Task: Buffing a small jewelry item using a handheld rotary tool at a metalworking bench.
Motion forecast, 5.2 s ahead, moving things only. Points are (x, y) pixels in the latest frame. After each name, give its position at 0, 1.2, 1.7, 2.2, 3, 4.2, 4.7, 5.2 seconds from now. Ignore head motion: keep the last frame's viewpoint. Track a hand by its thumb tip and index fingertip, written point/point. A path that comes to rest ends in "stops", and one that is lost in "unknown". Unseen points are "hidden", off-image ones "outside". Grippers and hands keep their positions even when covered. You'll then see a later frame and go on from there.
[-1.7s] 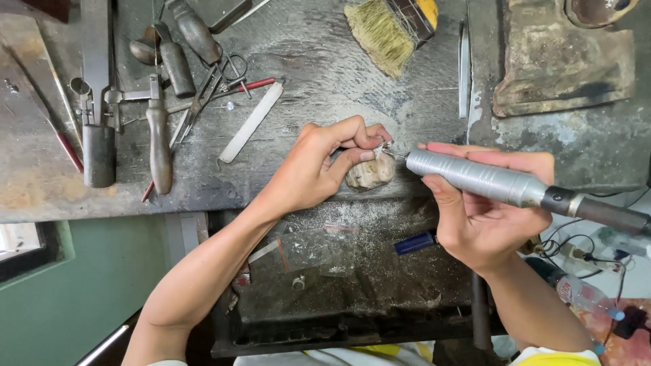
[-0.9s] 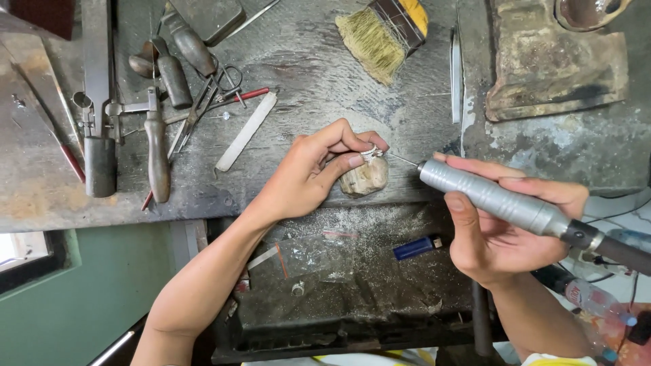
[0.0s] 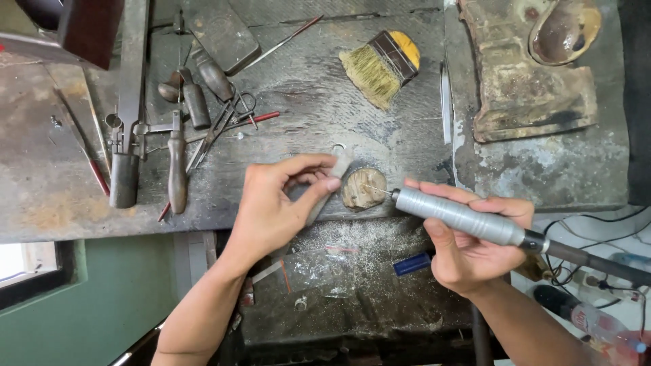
silver handheld rotary tool: (468, 219) (483, 200) (465, 202) (464, 196) (462, 198) (483, 207) (465, 204) (459, 201)
small silver ring: (339, 149) (371, 165) (372, 168) stops
white wax candle: (329, 187) (258, 141) stops
left hand: (339, 184)/(337, 163) (366, 173)/(375, 156) (367, 177)/(365, 177) (362, 174)/(357, 177) (364, 176)/(355, 178) (364, 173)/(355, 175) (367, 175)/(352, 178) (363, 177)/(358, 176)
right hand: (427, 220)/(476, 209) (454, 197)/(504, 196) (434, 197)/(487, 201) (420, 189)/(458, 177) (412, 194)/(445, 179) (440, 199)/(493, 192) (429, 197)/(474, 200) (412, 198)/(443, 181)

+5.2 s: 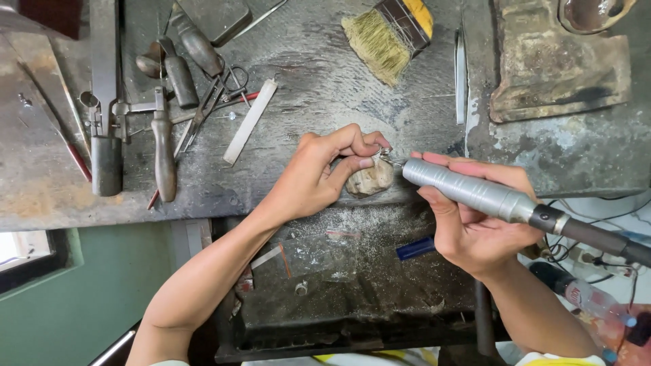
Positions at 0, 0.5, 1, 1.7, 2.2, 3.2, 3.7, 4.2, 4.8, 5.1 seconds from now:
silver handheld rotary tool: (476, 191) (473, 195) (475, 194) (506, 202) (513, 200) (513, 196) (494, 185) (486, 192) (478, 184) (478, 181)
small silver ring: (382, 153) (382, 154) (382, 155) (380, 153) (373, 147) (362, 133) (373, 145) (377, 153) stops
left hand: (367, 162)/(363, 161) (368, 163)/(363, 162) (371, 160)/(357, 164) (371, 157)/(371, 158) (368, 155)/(383, 135) (355, 138)/(366, 122) (367, 158)/(375, 135) (371, 157)/(380, 145) (367, 159)/(360, 161) (367, 159)/(360, 161)
right hand: (423, 186)/(459, 168) (418, 188)/(454, 170) (417, 188)/(456, 168) (455, 194)/(499, 181) (468, 189)/(528, 185) (472, 188)/(535, 191) (460, 183)/(512, 186) (449, 187)/(506, 192) (423, 179)/(467, 162) (423, 180)/(465, 161)

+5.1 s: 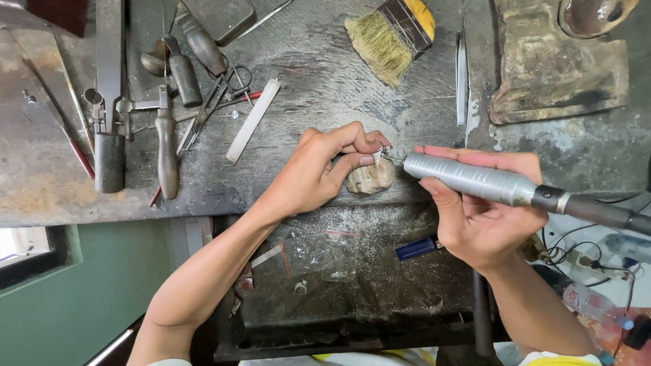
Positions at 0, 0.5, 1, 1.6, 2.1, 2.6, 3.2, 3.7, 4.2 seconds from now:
silver handheld rotary tool: (478, 180) (497, 192) (517, 189) (512, 180) (510, 180) (500, 192) (483, 196) stops
small silver ring: (380, 153) (380, 152) (381, 151) (358, 131) (358, 135) (377, 152) stops
left hand: (368, 158)/(362, 159) (370, 157)/(356, 160) (369, 156)/(371, 156) (353, 135)/(363, 118) (349, 133)/(363, 126) (375, 164)/(374, 151) (372, 159)/(375, 152) (372, 160)/(364, 162) (372, 160)/(360, 163)
right hand: (424, 178)/(466, 160) (447, 180)/(502, 171) (477, 183)/(539, 183) (477, 178)/(534, 177) (476, 179)/(531, 178) (464, 188)/(519, 194) (449, 191)/(503, 196) stops

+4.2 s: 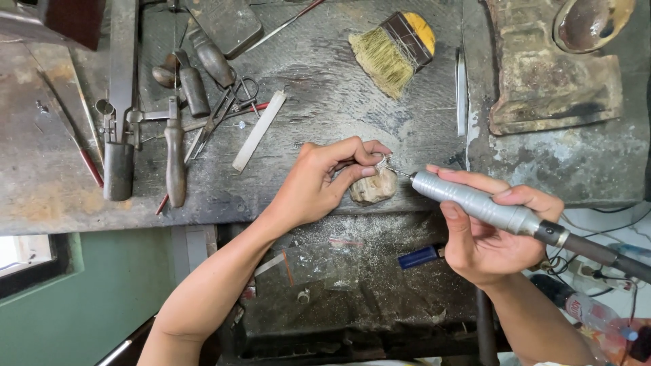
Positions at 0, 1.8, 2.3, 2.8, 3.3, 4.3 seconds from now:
silver handheld rotary tool: (480, 204) (646, 239) (597, 242) (587, 239) (572, 238) (498, 211)
small silver ring: (381, 161) (346, 162) stops
white wax candle: (259, 131) (259, 131) (259, 131) (259, 131) (259, 131) (274, 126)
left hand: (374, 170)/(363, 173) (320, 160)/(333, 140) (294, 200)/(250, 206) (306, 210)/(260, 226) (310, 219)/(267, 228) (332, 168)/(331, 138)
right hand: (449, 198)/(498, 203) outside/(640, 229) (566, 228)/(643, 230) (556, 225)/(621, 225) (537, 226)/(600, 223) (470, 216)/(517, 205)

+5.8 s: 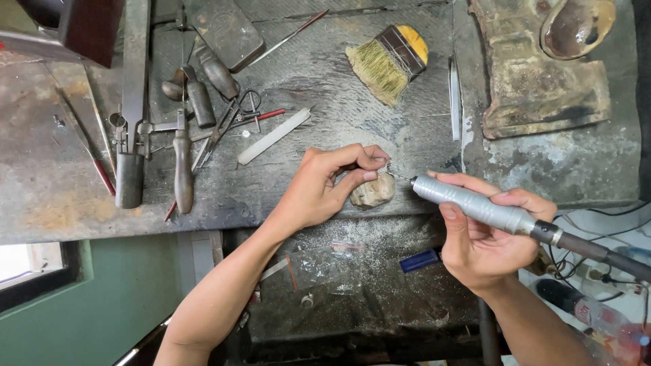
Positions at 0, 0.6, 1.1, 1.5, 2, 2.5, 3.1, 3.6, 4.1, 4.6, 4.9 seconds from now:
silver handheld rotary tool: (478, 206) (478, 205) (477, 207) (474, 209) (474, 204) (474, 208) (489, 217) (472, 217) (472, 216) (471, 216) (465, 218)
right hand: (447, 203)/(496, 206) (445, 202)/(497, 204) (444, 202)/(495, 204) (427, 201)/(470, 190) (428, 198)/(469, 184) (423, 198)/(472, 184) (449, 212)/(492, 203) (434, 211)/(478, 205) (434, 207)/(478, 206) (432, 209)/(478, 208) (424, 211)/(462, 204)

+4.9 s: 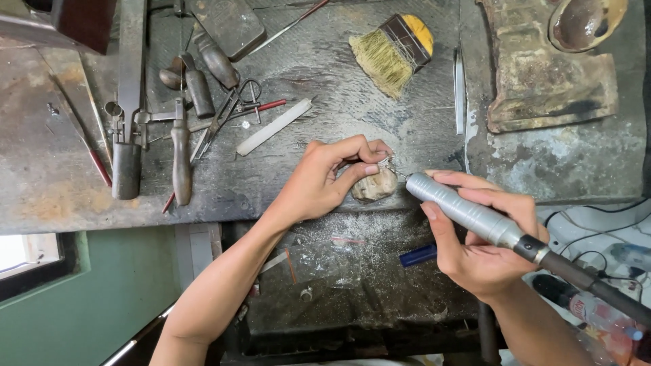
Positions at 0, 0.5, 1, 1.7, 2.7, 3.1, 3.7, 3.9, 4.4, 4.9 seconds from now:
silver handheld rotary tool: (470, 212) (467, 207) (473, 205) (484, 213) (464, 209) (470, 207) (506, 213) (487, 216) (471, 215) (462, 211)
left hand: (377, 168)/(366, 173) (375, 168)/(370, 171) (376, 166)/(367, 170) (381, 168)/(386, 152) (378, 168)/(369, 170) (377, 168)/(370, 170) (377, 165)/(365, 170) (378, 165)/(368, 170) stops
right hand: (428, 205)/(467, 197) (420, 201)/(461, 190) (427, 199)/(469, 190) (455, 210)/(506, 216) (420, 198)/(463, 192) (424, 192)/(468, 185) (463, 200)/(511, 196) (446, 206)/(493, 202) (430, 205)/(475, 200) (418, 194)/(458, 193)

